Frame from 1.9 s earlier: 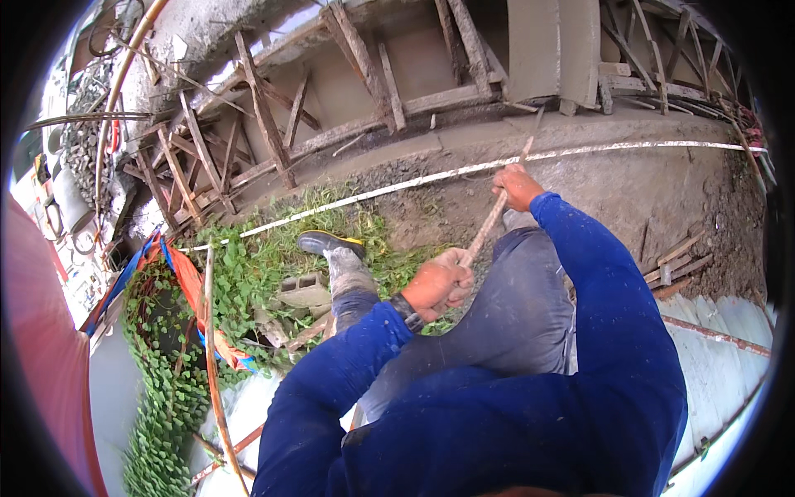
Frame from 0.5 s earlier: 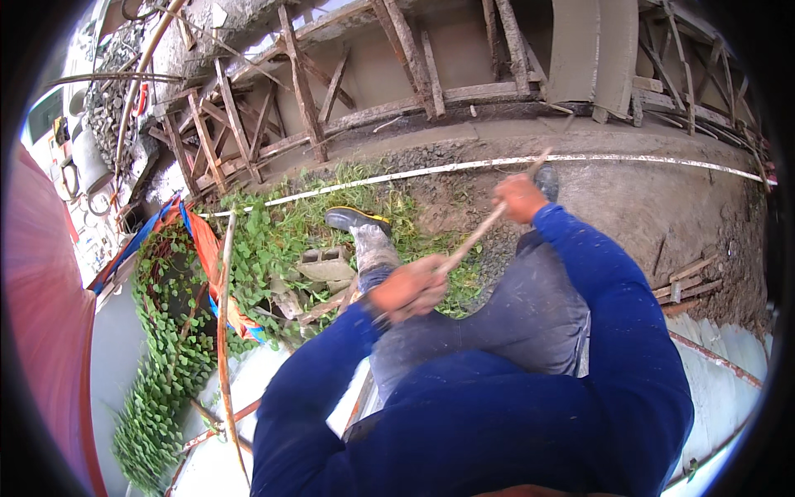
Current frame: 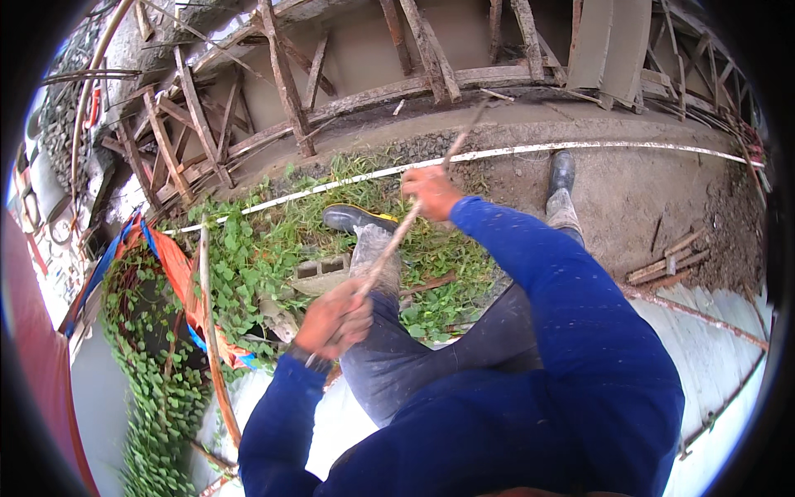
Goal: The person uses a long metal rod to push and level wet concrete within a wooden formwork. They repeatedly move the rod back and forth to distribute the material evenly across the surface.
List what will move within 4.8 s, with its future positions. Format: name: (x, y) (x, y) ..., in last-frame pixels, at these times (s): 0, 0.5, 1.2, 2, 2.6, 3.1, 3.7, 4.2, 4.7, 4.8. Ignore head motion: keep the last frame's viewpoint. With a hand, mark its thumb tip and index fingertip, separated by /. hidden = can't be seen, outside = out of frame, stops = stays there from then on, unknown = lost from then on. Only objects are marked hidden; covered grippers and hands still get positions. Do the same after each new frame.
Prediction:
long metal rod: (416, 209) (304, 259) (581, 187) (441, 189) (339, 258) (488, 244) (296, 258) (361, 297) (501, 192) (452, 192)
left hand: (361, 294)/(377, 287) (290, 374)/(299, 368) (566, 272)/(566, 268) (385, 266)/(401, 262) (353, 382)/(349, 369) (442, 350)/(451, 332) (270, 350)/(277, 337) (364, 433)/(367, 409) (461, 273)/(468, 263) (409, 275)/(417, 265)
right hand: (412, 203)/(409, 199) (305, 262)/(303, 262) (556, 184)/(553, 182) (445, 189)/(439, 184) (337, 256)/(332, 254) (481, 232)/(482, 229) (316, 245)/(308, 241) (365, 281)/(358, 279) (494, 182)/(491, 179) (455, 184)/(452, 180)

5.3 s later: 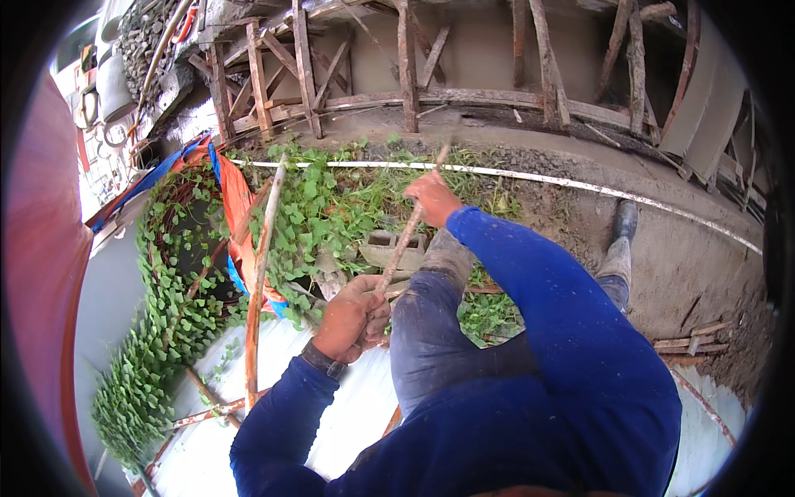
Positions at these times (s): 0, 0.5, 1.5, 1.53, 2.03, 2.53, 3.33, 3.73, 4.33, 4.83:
long metal rod: (417, 212) (511, 271) (445, 218) (444, 222) (374, 348) (313, 281) (313, 238) (312, 219) (247, 147) (212, 162)
left hand: (383, 297)/(390, 288) (479, 407)/(481, 386) (405, 314)/(414, 305) (410, 319)/(418, 309) (334, 492)/(346, 468) (292, 351)/(301, 340) (325, 276)/(325, 275) (268, 329)/(276, 319) (271, 366)/(278, 360) (270, 362)/(277, 358)
right hand: (419, 209)/(411, 201) (489, 254)/(490, 252) (438, 218)/(436, 213) (435, 220)/(430, 214) (388, 310)/(383, 310) (338, 274)/(326, 259) (383, 252)/(363, 219) (310, 241)/(321, 232) (230, 140)/(249, 142) (203, 160)/(214, 163)

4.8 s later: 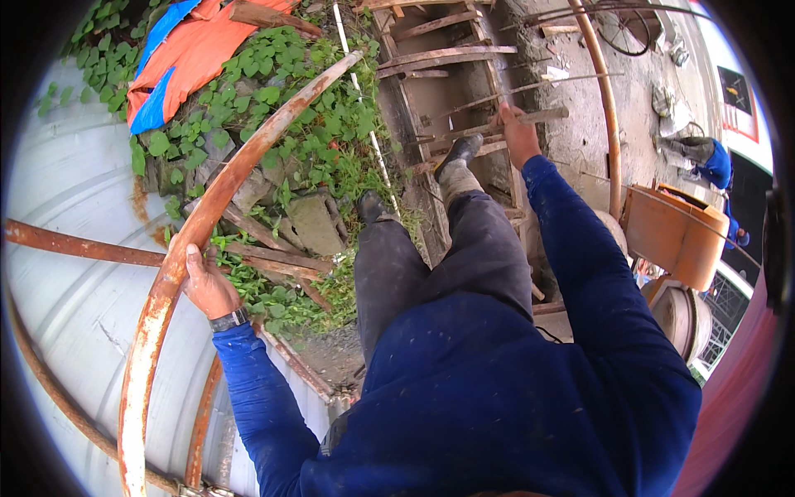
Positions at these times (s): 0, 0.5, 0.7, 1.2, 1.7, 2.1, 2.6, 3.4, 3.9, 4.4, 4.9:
long metal rod: (503, 123) (471, 129) (463, 125) (445, 154) (450, 150) (439, 143) (436, 111) (434, 111) (442, 156) (431, 121) (439, 169)
left hand: (188, 247)/(179, 237) (168, 277)/(165, 263) (163, 286)/(163, 276) (334, 225)/(314, 198) (484, 148)/(485, 151) (481, 139)/(487, 134) (489, 136)/(498, 128) (488, 158)/(499, 149) (479, 147)/(482, 142) (485, 176)/(497, 164) (477, 169)/(485, 162)
right hand: (503, 103)/(500, 121) (466, 116)/(469, 131) (460, 124)/(468, 135) (434, 161)/(442, 162) (437, 164)/(429, 171) (408, 153)/(405, 155) (399, 120)/(398, 123) (400, 118)/(400, 122) (408, 172)/(411, 177) (396, 128)/(395, 129) (408, 180)/(408, 184)

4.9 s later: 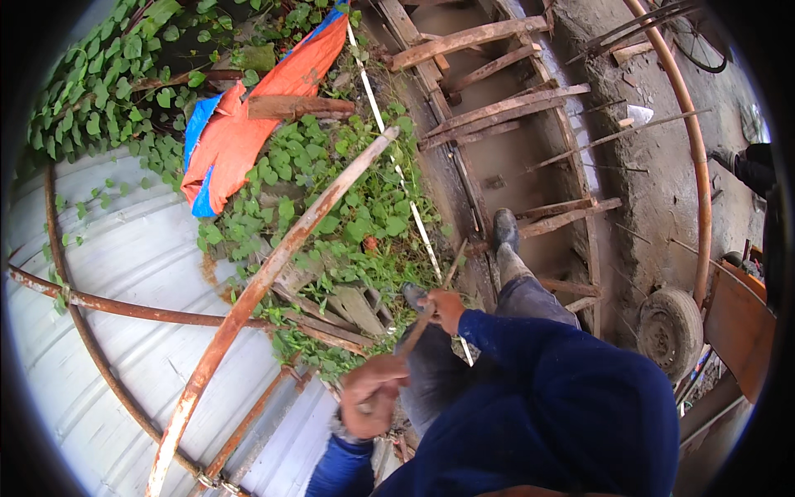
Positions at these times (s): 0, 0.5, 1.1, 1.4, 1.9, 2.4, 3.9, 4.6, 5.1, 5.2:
long metal rod: (429, 313) (428, 259) (444, 274) (433, 251) (430, 308) (432, 251) (381, 208) (408, 166) (405, 163) (400, 154)
left hand: (393, 377)/(405, 371) (433, 367)/(442, 361) (433, 346)/(441, 340) (444, 357)/(451, 353) (402, 374)/(409, 368) (448, 362)/(450, 357) (323, 308)/(338, 293) (419, 237)/(427, 233) (403, 216)/(413, 214) (407, 212)/(416, 209)
right hand: (428, 293)/(428, 297) (419, 239)/(420, 243) (433, 269)/(434, 270) (418, 233)/(420, 236) (427, 294)/(428, 299) (419, 237)/(423, 238) (375, 189)/(370, 198) (397, 148)/(396, 149) (395, 144)/(395, 146) (392, 134)/(394, 135)

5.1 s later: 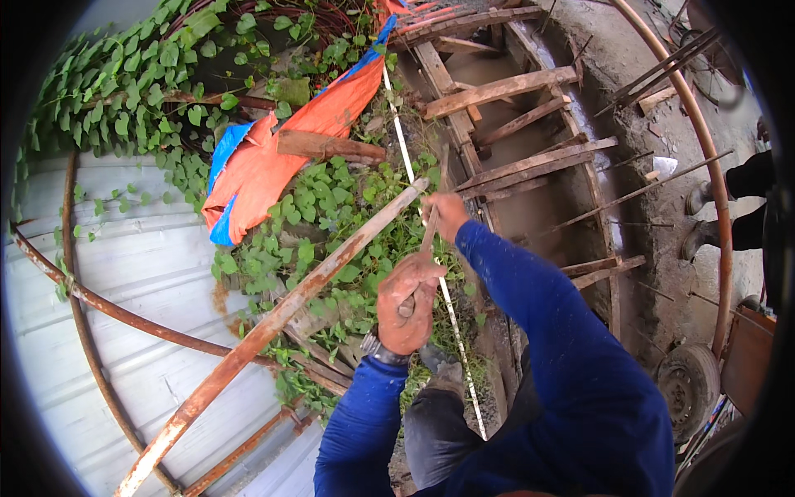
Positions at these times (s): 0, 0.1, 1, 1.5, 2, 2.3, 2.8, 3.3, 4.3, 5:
long metal rod: (434, 219) (429, 209) (437, 217) (430, 230) (415, 264) (432, 224) (392, 285) (362, 339) (450, 312) (444, 311)
left hand: (431, 279)/(441, 277) (434, 274)/(444, 271) (444, 295)/(453, 286) (424, 302)/(434, 291) (388, 358)/(393, 352) (431, 300)/(443, 292) (339, 418)/(344, 403) (168, 479)/(176, 471) (449, 444)/(455, 437) (444, 440)/(449, 438)
right hand: (423, 197)/(424, 200) (420, 187)/(423, 188) (429, 192)/(429, 192) (423, 208)/(427, 210) (412, 241)/(416, 244) (427, 203)/(428, 201) (398, 256)/(397, 259) (362, 321)/(369, 331) (443, 291)/(441, 290) (437, 289)/(438, 292)

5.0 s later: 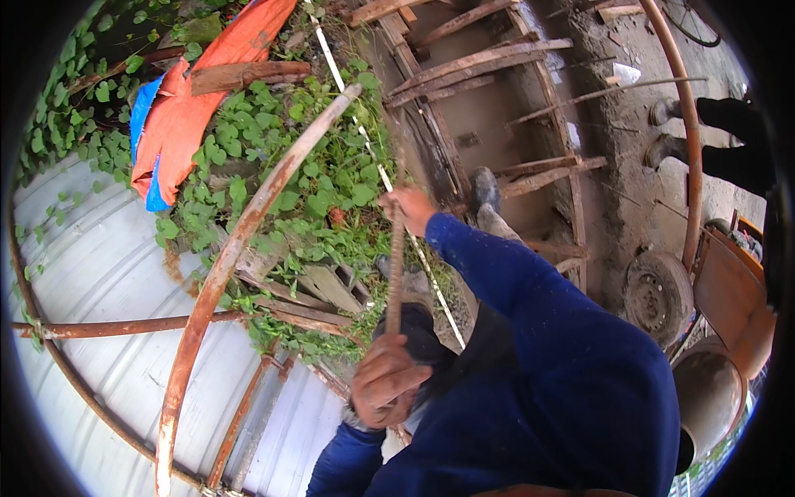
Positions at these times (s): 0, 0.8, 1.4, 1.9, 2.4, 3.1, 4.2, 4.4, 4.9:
long metal rod: (397, 221) (411, 216) (377, 230) (414, 228) (465, 214) (459, 269) (460, 340) (452, 343) (449, 369)
left hand: (420, 377)/(425, 375) (362, 249)/(363, 235) (328, 432)/(322, 420) (422, 351)/(428, 347) (275, 398)/(234, 381) (187, 377)/(176, 374) (177, 360)/(163, 348) (177, 357)/(164, 347) (174, 343)/(159, 332)
right hand: (389, 197)/(390, 200) (403, 203)/(401, 207) (362, 207)/(366, 209) (400, 203)/(400, 208) (434, 198)/(435, 198) (434, 262)/(434, 264) (449, 374)/(452, 360) (440, 382)/(445, 369) (438, 407)/(445, 392)

